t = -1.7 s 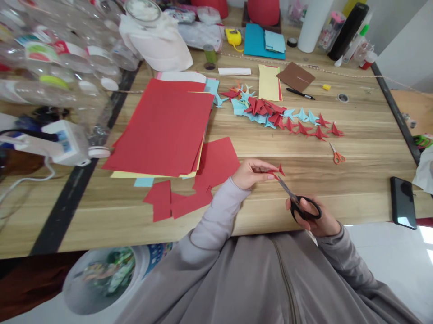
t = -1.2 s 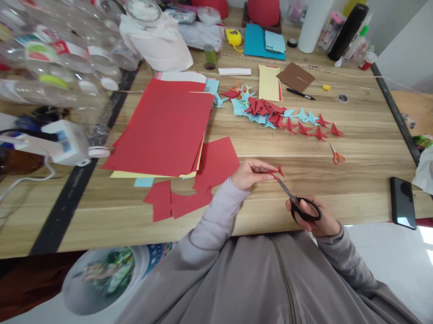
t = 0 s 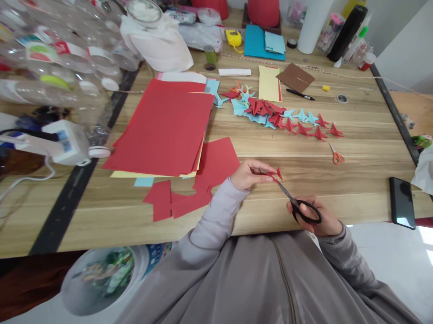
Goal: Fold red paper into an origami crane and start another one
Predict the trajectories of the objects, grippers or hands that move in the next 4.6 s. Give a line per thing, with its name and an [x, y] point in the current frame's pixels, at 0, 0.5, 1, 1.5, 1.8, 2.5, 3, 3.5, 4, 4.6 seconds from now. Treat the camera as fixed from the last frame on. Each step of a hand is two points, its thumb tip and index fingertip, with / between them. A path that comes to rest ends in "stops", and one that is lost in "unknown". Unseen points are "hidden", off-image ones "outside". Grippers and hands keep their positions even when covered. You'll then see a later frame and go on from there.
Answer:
red origami crane: [273, 174] [272, 174] [268, 157] [271, 157] [276, 162] [277, 161] [276, 164] stops
black-handled scissors: [296, 203] [296, 204] [301, 192] [318, 170] stops
left hand: [274, 181]/[275, 172] [274, 182]/[275, 171] [267, 164]/[268, 155] [269, 158]/[274, 158] [276, 162]/[276, 164] [280, 166]/[276, 164] stops
right hand: [298, 205]/[288, 216] [296, 209]/[288, 217] [293, 197]/[292, 186] [317, 175]/[320, 173] [287, 170]/[287, 168] [276, 163]/[277, 164] [279, 164]/[280, 166] stops

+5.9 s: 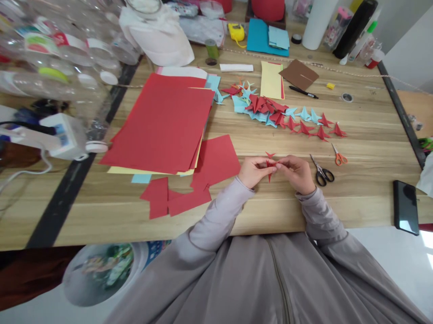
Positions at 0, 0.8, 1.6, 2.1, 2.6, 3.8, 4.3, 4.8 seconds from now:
left hand: [280, 169]/[278, 164] [279, 167]/[278, 167] [276, 167]/[277, 167] [275, 167]/[274, 169] [274, 167]/[273, 170] [273, 166]/[271, 171] [276, 164]/[273, 169] [277, 167]/[280, 165]

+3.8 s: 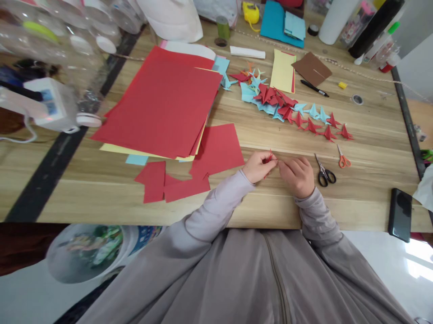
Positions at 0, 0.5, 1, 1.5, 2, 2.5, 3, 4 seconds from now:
left hand: [277, 162]/[274, 167] [281, 159]/[277, 165] [281, 163]/[284, 162] [279, 166]/[282, 164] [280, 166]/[283, 166] [278, 162]/[282, 163] [281, 164]/[285, 160] [280, 167]/[283, 166]
right hand: [280, 168]/[274, 167] [288, 161]/[284, 161] [286, 160]/[283, 165] [283, 162]/[282, 166] [284, 162]/[283, 165] [281, 166]/[275, 164] [288, 159]/[285, 164] [281, 165]/[282, 167]

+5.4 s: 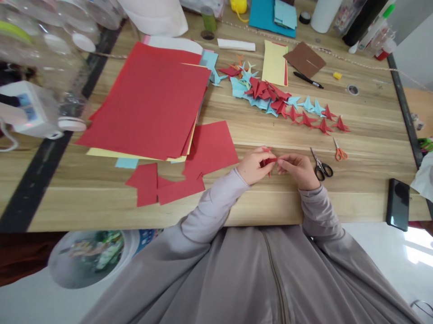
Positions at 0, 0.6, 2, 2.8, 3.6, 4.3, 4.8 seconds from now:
red origami crane: [270, 161] [269, 163] [268, 165] [275, 156] [279, 162] [284, 159] [275, 152]
left hand: [273, 162]/[277, 161] [276, 165]/[278, 164] [275, 160]/[276, 164] [277, 157]/[275, 155] [282, 167]/[284, 154] [281, 165]/[288, 158] [274, 158]/[280, 154]
right hand: [277, 161]/[277, 163] [275, 163]/[278, 164] [277, 162]/[277, 163] [284, 152]/[284, 158] [284, 154]/[284, 161] [287, 151]/[285, 159] [281, 158]/[283, 159]

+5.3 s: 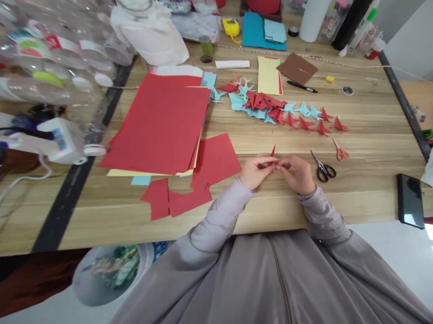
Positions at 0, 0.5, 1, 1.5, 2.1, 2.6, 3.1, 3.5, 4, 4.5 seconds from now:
right hand: [277, 166]/[277, 169] [279, 165]/[278, 168] [277, 165]/[277, 163] [280, 163]/[280, 165] [279, 162]/[281, 160] [277, 165]/[277, 164] [278, 165]/[278, 164] stops

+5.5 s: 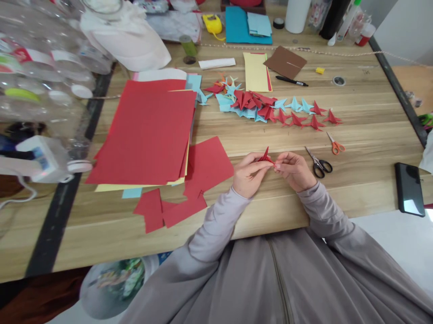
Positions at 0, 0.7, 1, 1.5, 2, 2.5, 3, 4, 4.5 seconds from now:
right hand: [275, 166]/[279, 159] [274, 166]/[276, 162] [273, 164]/[273, 164] [273, 164]/[274, 165] [273, 163]/[273, 165] [274, 165]/[271, 165] [274, 164]/[271, 164] [272, 167]/[265, 161] [270, 167]/[267, 162]

